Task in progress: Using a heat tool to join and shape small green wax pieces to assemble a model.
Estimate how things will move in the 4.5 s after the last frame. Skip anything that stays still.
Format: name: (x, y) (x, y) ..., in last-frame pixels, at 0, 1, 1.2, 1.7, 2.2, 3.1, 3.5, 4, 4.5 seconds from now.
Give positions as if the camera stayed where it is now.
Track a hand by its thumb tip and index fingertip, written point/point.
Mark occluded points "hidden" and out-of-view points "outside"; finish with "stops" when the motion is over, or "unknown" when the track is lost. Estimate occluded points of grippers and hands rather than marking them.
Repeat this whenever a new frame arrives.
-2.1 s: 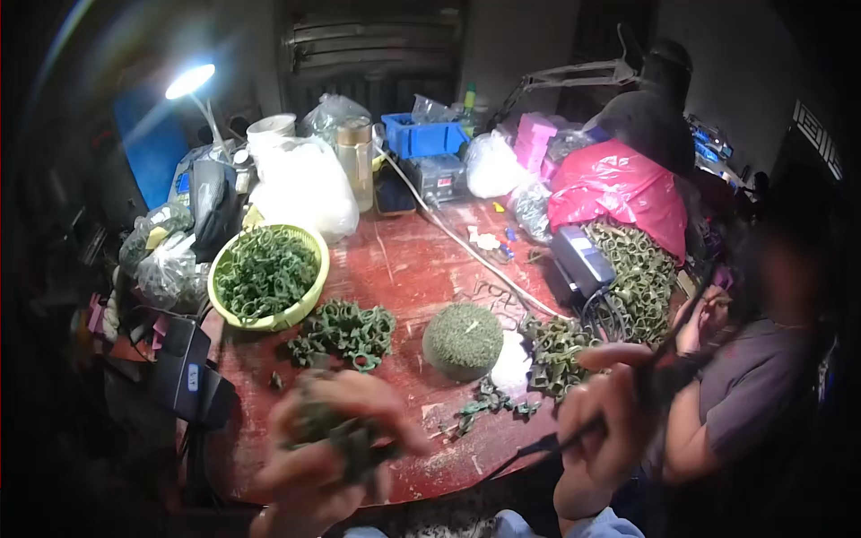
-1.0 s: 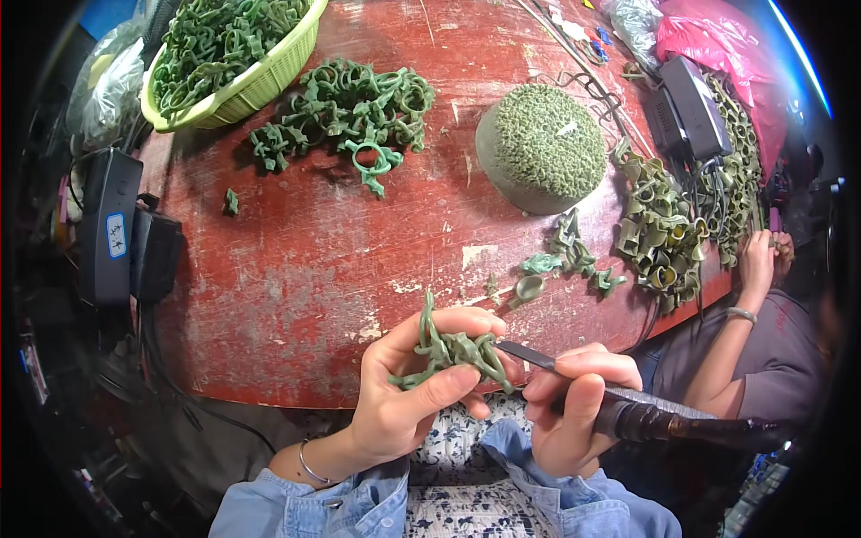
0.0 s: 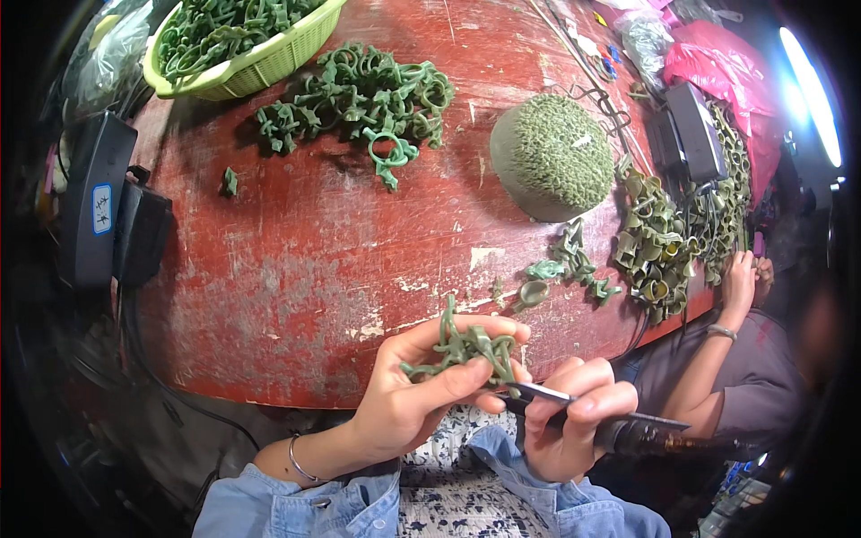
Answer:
bunch of green wax ring models: (461, 352) (460, 375) (458, 376) (458, 374) (436, 353) (448, 355) (460, 342) (438, 350) (424, 340)
black soldering iron: (652, 440) (677, 409) (678, 411) (671, 395) (673, 356) (595, 374) (593, 371) (591, 342) (538, 369)
thin flat metal blade: (596, 408) (618, 389) (617, 385) (604, 383) (613, 353) (615, 395) (593, 381) (577, 403) (564, 391)
left hand: (488, 371)/(507, 328) (476, 396)/(506, 348) (475, 397)/(509, 351) (481, 390)/(501, 350) (468, 367)/(475, 334) (500, 380)/(487, 319) (505, 362)/(479, 289) (489, 369)/(472, 302) (449, 352)/(442, 299)
right hand: (592, 417)/(574, 396) (633, 394)/(591, 376) (644, 391)/(595, 369) (630, 382)/(581, 370) (624, 333)/(597, 348) (514, 380)/(528, 336) (512, 370)/(531, 331) (513, 372)/(564, 335) (515, 392)/(540, 371)

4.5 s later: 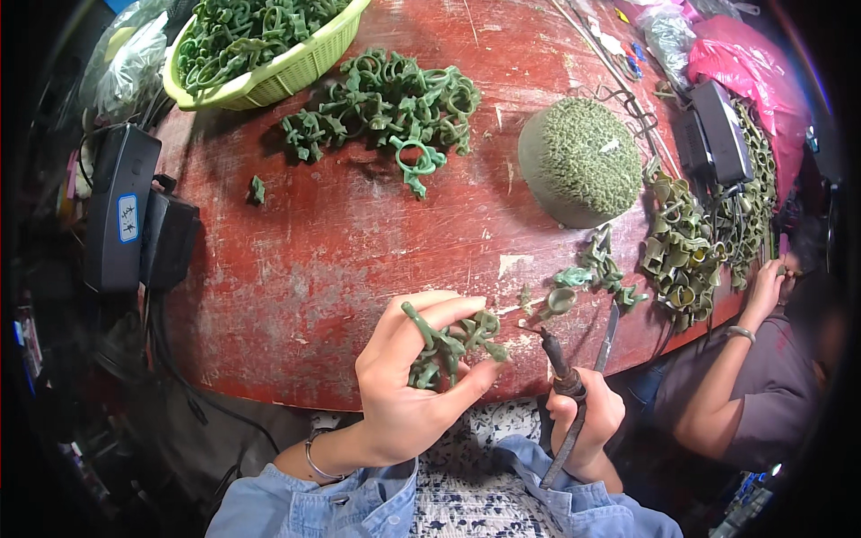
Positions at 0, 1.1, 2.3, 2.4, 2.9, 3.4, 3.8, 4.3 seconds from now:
black soldering iron: (562, 374) (554, 370) (549, 368) (551, 367) (558, 373) (551, 372) (551, 368) (595, 377)
left hand: (475, 357)/(469, 306) (489, 361)/(472, 299) (481, 352)/(474, 298) (480, 353)/(475, 297) (471, 348)/(471, 300) (480, 353)/(475, 298) (479, 350)/(478, 298) (502, 378)/(491, 305)
right hand: (539, 397)/(565, 376) (527, 394)/(561, 369) (527, 391)/(559, 369) (527, 391)/(560, 370) (533, 395)/(564, 372) (528, 392)/(558, 369) (531, 390)/(559, 369) (564, 399)/(567, 371)

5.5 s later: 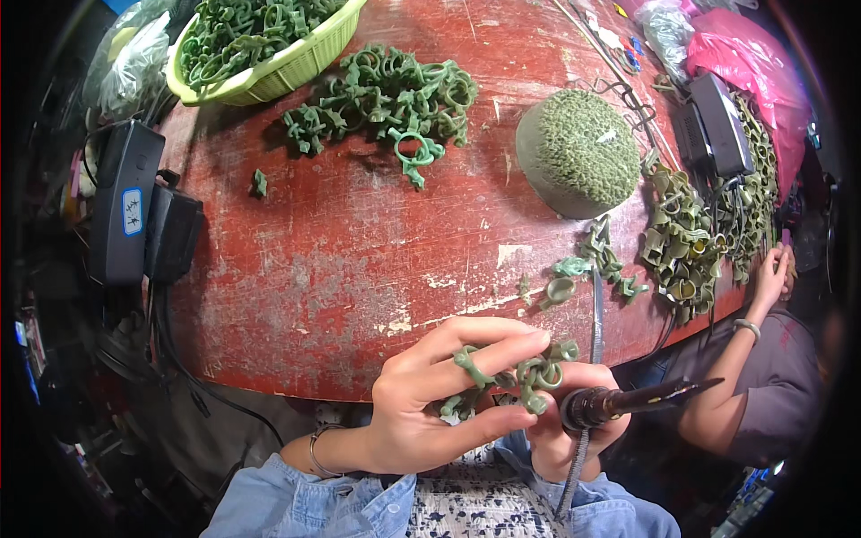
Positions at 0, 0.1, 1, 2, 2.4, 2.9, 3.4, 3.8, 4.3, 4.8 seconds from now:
bunch of green wax ring models: (504, 377) (503, 375) (481, 371) (501, 383) (503, 388) (508, 390) (520, 375) (520, 368) (527, 372) (507, 367)
black soldering iron: (612, 403) (606, 399) (696, 354) (702, 360) (708, 369) (710, 375) (707, 379) (700, 384) (704, 353) (661, 370)
thin flat metal blade: (592, 393) (587, 392) (648, 354) (644, 358) (648, 362) (652, 364) (657, 361) (654, 363) (654, 347) (633, 350)
olive wax signet ring: (560, 289) (560, 289) (578, 326) stops
left hand: (527, 408)/(538, 338) (527, 410)/(532, 343) (519, 399)/(525, 339) (523, 417)/(542, 364) (533, 423)/(541, 373) (527, 430)/(550, 377) (517, 397)/(553, 359) (511, 389)/(547, 355) (513, 392)/(555, 360) (520, 384)/(549, 331)
right hand: (519, 398)/(546, 370) (516, 400)/(541, 372) (630, 345)/(616, 321) (616, 358)/(598, 356) (630, 365)/(606, 362) (639, 372)/(609, 363) (632, 361)/(613, 355) (617, 368)/(604, 359) (632, 344)/(608, 351) (583, 369)/(577, 369)

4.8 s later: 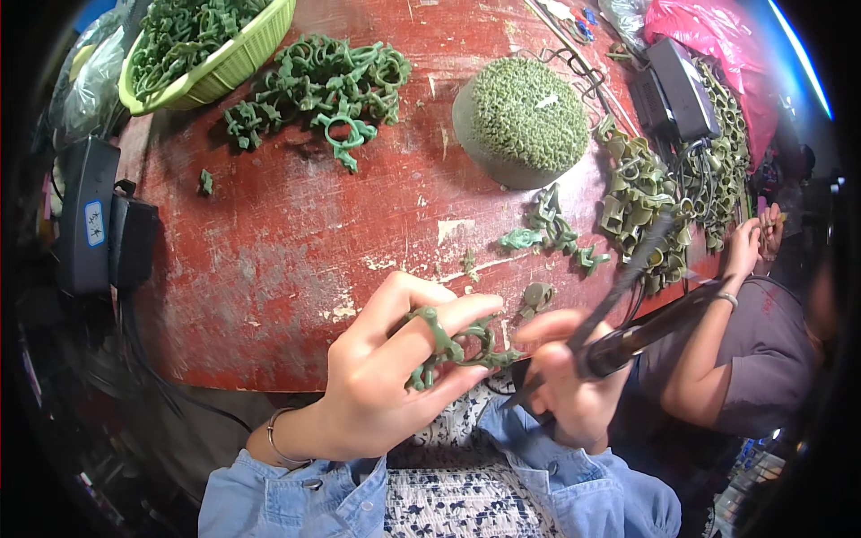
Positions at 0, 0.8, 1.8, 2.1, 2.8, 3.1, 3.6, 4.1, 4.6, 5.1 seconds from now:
bunch of green wax ring models: (455, 347) (415, 342) (403, 307) (397, 301) (403, 313) (401, 314) (400, 313) (394, 311) stops
black soldering iron: (626, 343) (706, 327) (545, 341) (523, 344) (523, 341) (521, 342) (519, 341) (518, 345) (541, 342) (578, 242)
thin flat metal blade: (592, 323) (678, 318) (569, 368) (549, 371) (549, 372) (549, 372) (548, 371) (547, 372) (551, 370) (605, 310)
left hand: (472, 365)/(493, 306) (456, 363)/(445, 309) (437, 326)/(421, 266) (430, 322)/(417, 260) (429, 331)/(437, 279) (427, 332)/(438, 284) (425, 330)/(437, 282) (414, 321)/(430, 280) (406, 320)/(424, 280) (408, 325)/(415, 279)
right hand: (538, 345)/(533, 346) (652, 309)/(655, 295) (518, 365)/(538, 344) (503, 369)/(520, 350) (502, 372)/(518, 350) (502, 371)/(517, 351) (500, 372)/(518, 352) (498, 375)/(518, 353) (517, 371)/(520, 350) (568, 275)/(599, 268)

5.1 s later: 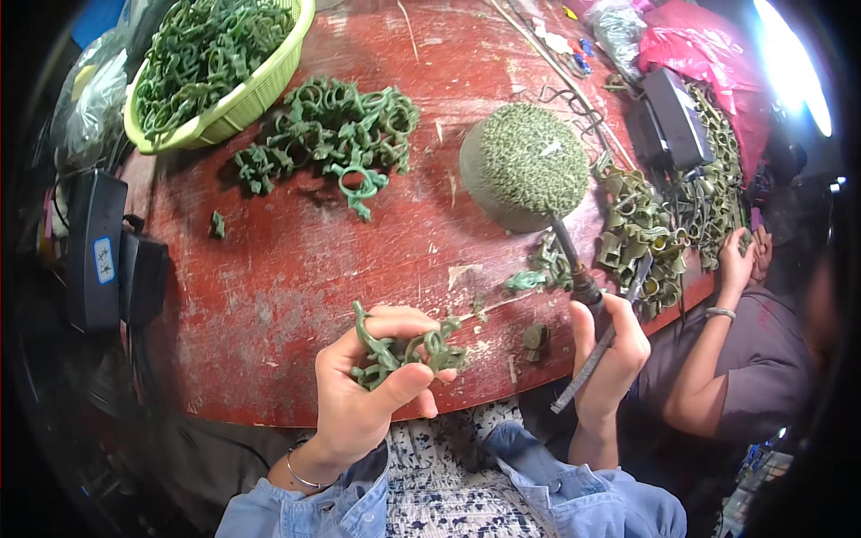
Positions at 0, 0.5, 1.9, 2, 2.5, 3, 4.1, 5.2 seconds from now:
bunch of green wax ring models: (406, 352) (417, 355) (402, 364) (402, 364) (400, 365) hidden (395, 365) (394, 365)
black soldering iron: (580, 277) (578, 272) (527, 373) stops
thin flat metal blade: (605, 339) (605, 336) (565, 390) stops
left hand: (428, 368)/(430, 323) (447, 382)/(438, 318) (430, 381)/(437, 332) stops
right hand: (570, 308)/(600, 300) (571, 302)/(598, 296) (505, 402)/(540, 366) (505, 401)/(541, 366) unknown

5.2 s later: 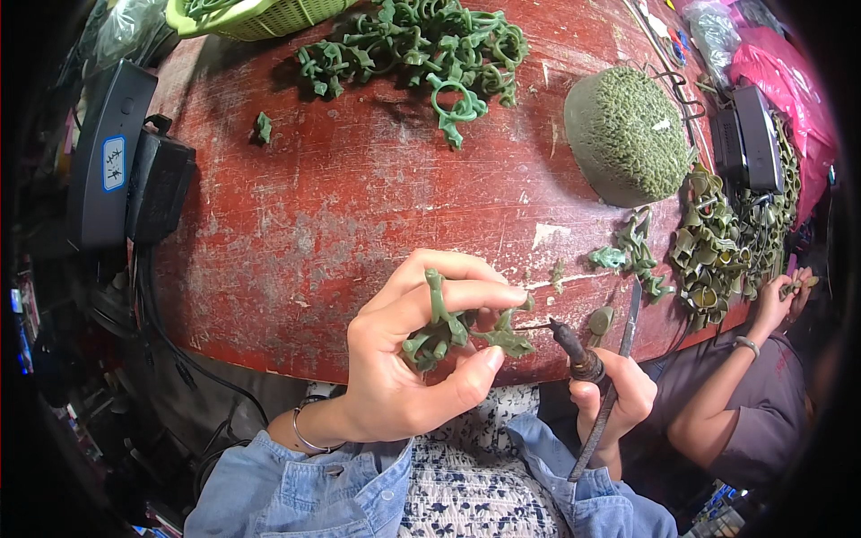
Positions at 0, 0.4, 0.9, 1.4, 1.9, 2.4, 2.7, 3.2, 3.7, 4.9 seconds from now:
bunch of green wax ring models: (456, 330) (457, 329) (455, 328) (454, 327) (455, 328) (456, 330) (453, 329) (453, 328) (454, 328) (484, 368)
black soldering iron: (580, 359) (576, 358) (575, 359) (573, 358) (578, 359) (578, 358) (576, 358) (578, 359) hidden (607, 356)
thin flat metal blade: (612, 383) (611, 383) (611, 383) (610, 383) (612, 383) (611, 385) (610, 383) (610, 385) hidden (608, 402)

